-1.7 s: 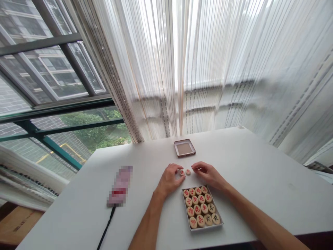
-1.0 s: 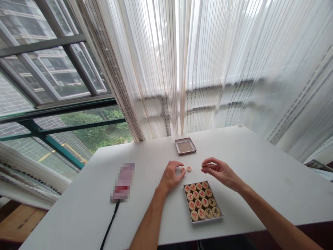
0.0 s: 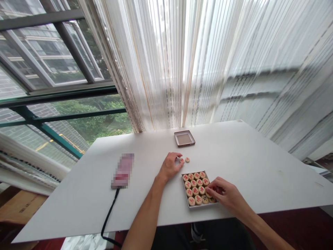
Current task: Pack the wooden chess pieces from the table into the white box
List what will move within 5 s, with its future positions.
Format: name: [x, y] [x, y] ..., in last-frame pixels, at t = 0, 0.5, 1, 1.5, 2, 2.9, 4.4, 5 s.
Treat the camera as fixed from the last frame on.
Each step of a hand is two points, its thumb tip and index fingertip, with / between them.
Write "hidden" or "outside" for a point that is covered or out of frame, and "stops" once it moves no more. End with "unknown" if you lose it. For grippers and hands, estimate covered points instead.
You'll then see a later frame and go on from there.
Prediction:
left hand: [183, 162]/[183, 156] [183, 162]/[183, 157] [186, 163]/[185, 155] [185, 165]/[185, 154] [183, 163]/[185, 154] [187, 157]/[186, 157] stops
right hand: [207, 188]/[209, 192] [209, 189]/[210, 188] [198, 158]/[197, 161] [189, 162]/[189, 159] [189, 162]/[187, 160] [189, 161]/[185, 156] [190, 157]/[188, 154] [190, 158]/[189, 156]

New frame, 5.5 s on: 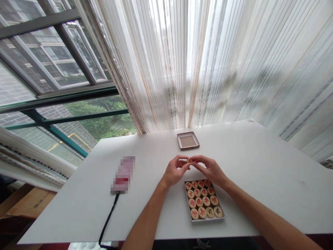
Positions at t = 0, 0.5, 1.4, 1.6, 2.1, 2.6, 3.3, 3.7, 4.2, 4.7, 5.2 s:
round wooden chess piece with red character: [190, 160] [189, 161] [192, 159] [192, 160] [209, 181] [225, 211] [210, 218] [209, 220] [208, 214] stops
left hand: [191, 164]/[189, 158] [190, 164]/[189, 158] [187, 166]/[187, 161] [186, 166]/[188, 164] [186, 166]/[187, 163] [186, 168]/[187, 162] [185, 168]/[187, 163] [185, 168]/[187, 163] [185, 168]/[187, 164] [186, 168]/[186, 160] [188, 165]/[187, 159]
right hand: [193, 163]/[190, 159] [193, 164]/[190, 159] [195, 161]/[192, 155] [195, 161]/[192, 156] [211, 185]/[209, 176] [223, 209]/[221, 204] [215, 210]/[208, 208] [213, 208]/[213, 212] [215, 210]/[216, 215] [209, 181]/[211, 185] [191, 161]/[189, 160]

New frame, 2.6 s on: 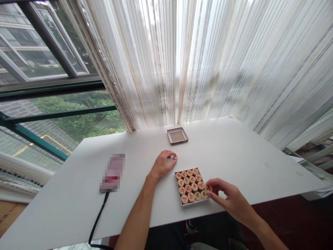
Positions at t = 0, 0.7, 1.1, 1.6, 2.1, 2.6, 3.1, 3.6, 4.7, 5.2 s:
round wooden chess piece with red character: [209, 188] [197, 194] [197, 198] [196, 193] stops
round wooden chess piece with red character: [175, 157] [175, 157] [175, 157] [175, 158] [175, 157] [175, 155] [178, 153] [179, 153] [180, 153] [182, 155]
left hand: [176, 161]/[177, 156] [176, 161]/[177, 156] [176, 161]/[177, 157] [176, 161]/[177, 157] [176, 161]/[176, 154] [178, 158]/[177, 153] [180, 156]/[178, 150] [180, 156]/[179, 149] [181, 156]/[179, 153] [177, 157]/[179, 156]
right hand: [208, 192]/[207, 188] [201, 193]/[196, 192] [200, 192]/[200, 196] [202, 194]/[202, 198] [197, 170]/[198, 173] [181, 154]/[179, 154] [182, 155]/[180, 153] stops

